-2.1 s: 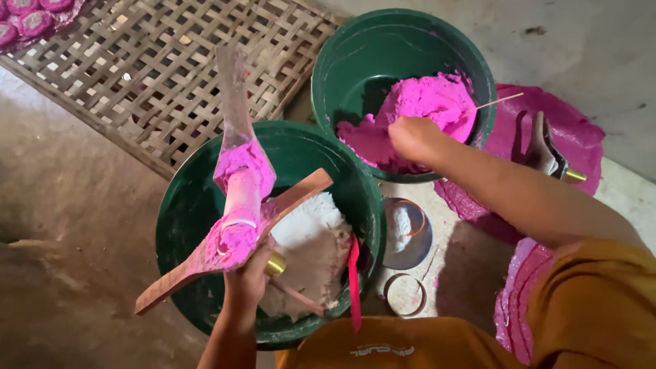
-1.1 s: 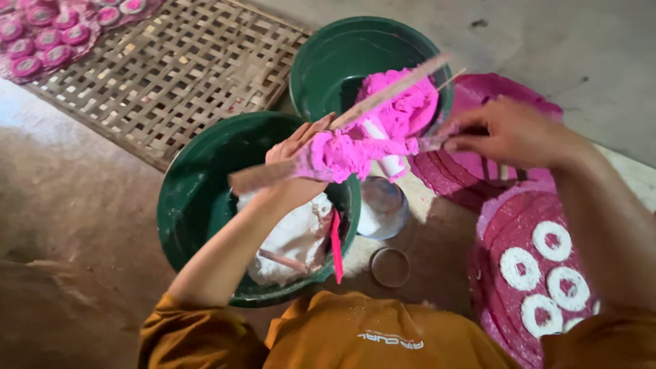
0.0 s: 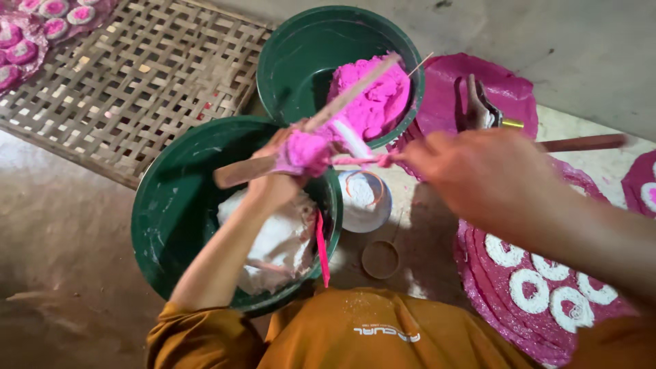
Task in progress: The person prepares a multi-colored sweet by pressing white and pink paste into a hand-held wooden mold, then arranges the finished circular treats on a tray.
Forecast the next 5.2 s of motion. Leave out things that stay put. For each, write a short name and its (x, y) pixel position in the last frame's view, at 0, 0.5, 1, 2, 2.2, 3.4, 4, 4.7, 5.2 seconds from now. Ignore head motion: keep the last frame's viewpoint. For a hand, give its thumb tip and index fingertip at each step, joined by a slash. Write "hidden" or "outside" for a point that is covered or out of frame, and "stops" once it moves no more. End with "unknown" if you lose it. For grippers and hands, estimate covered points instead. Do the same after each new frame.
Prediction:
wooden hand press with brass nozzle: (302, 149) (300, 142) (323, 159) (279, 99) (280, 86) (281, 97) (280, 76) (434, 159) (507, 277)
wooden spatula stick: (482, 151) (480, 154) (439, 166) (347, 90) (340, 152) (407, 83) (347, 93) (415, 111) (415, 111)
left hand: (315, 165)/(321, 137) (321, 154)/(317, 122) (333, 176)/(338, 139) (307, 113)/(284, 72) (306, 117)/(301, 78) (294, 132)/(299, 97) (297, 100)/(292, 87) (407, 204)/(420, 191) (473, 284)/(483, 268)
right hand: (440, 168)/(414, 152) (449, 170)/(418, 148) (374, 170)/(345, 143) (376, 124)/(364, 89) (360, 170)/(353, 141) (413, 92)/(408, 66) (354, 108)/(353, 86) (530, 120)/(532, 44) (558, 316)/(630, 303)

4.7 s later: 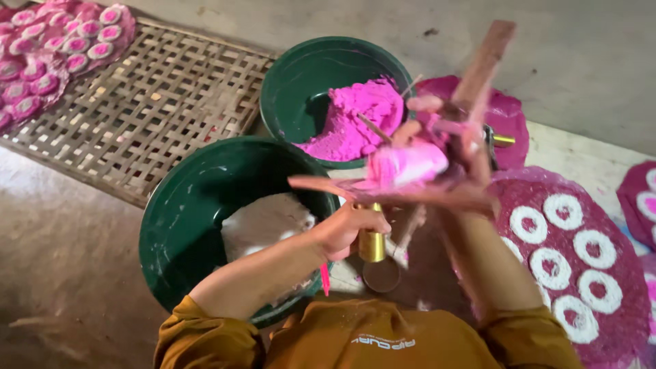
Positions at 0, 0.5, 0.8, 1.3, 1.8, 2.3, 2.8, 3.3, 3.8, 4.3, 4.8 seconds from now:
wooden hand press with brass nozzle: (405, 179) (479, 294) (566, 245) (567, 255) (540, 220) (528, 217) (561, 241) (565, 240) (603, 250) (584, 238) (556, 211)
left hand: (384, 224)/(399, 210) (451, 302)/(462, 285) (518, 265)/(552, 244) (504, 185)/(547, 166) (456, 145)/(486, 144) (459, 136)/(493, 144) (482, 162)/(509, 169) (505, 145)/(530, 155) (530, 165)/(548, 176) (524, 159)/(541, 169) (491, 140)/(506, 149)
right hand: (483, 141)/(481, 73) (525, 332)/(579, 316) outside/(582, 255) outside/(572, 292) (600, 245)/(554, 270) (571, 242)/(545, 261) (611, 283)/(577, 302) (606, 276)/(568, 283) outside/(621, 313) (634, 271)/(592, 286) (597, 232)/(580, 263)

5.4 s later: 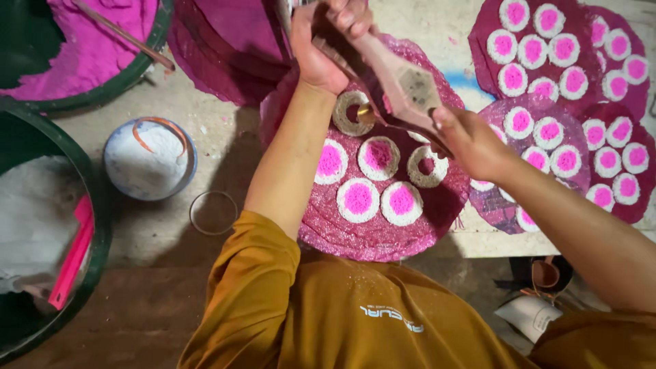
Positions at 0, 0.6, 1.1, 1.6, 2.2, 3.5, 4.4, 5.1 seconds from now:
wooden hand press with brass nozzle: (402, 90) (410, 80) (417, 75) (454, 89) (460, 98) (315, 216) (193, 260) (221, 248)
round magenta mesh mat with eight treats: (374, 154) (374, 154) (374, 154) (374, 154) (374, 154) (374, 154) (372, 172) (387, 173)
left hand: outside/(330, 13) outside outside/(354, 0) outside/(395, 3) (392, 12)/(401, 29) (217, 132)/(252, 109) (236, 181)/(228, 159) (306, 157)/(301, 148)
right hand: (442, 108)/(435, 139) (446, 93)/(438, 130) (453, 90)/(449, 124) (495, 108)/(481, 146) (488, 115)/(479, 130) (419, 240)/(389, 184) (468, 199)/(471, 191) (468, 159)/(482, 146)

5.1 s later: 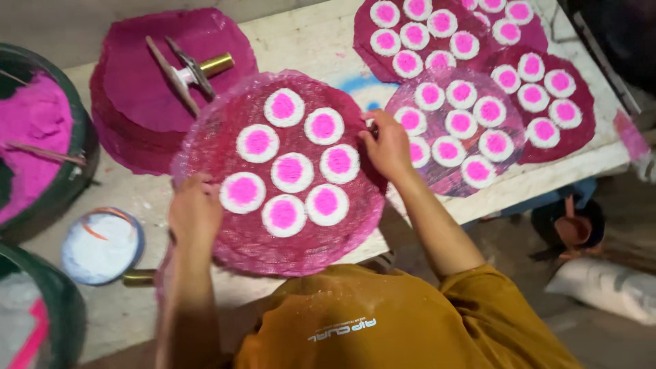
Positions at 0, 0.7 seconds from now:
round magenta mesh mat with eight treats: (291, 171) (410, 106)
left hand: (212, 183)/(207, 177) (341, 95)/(336, 93)
right hand: (360, 134)/(364, 118) (485, 57)/(487, 37)

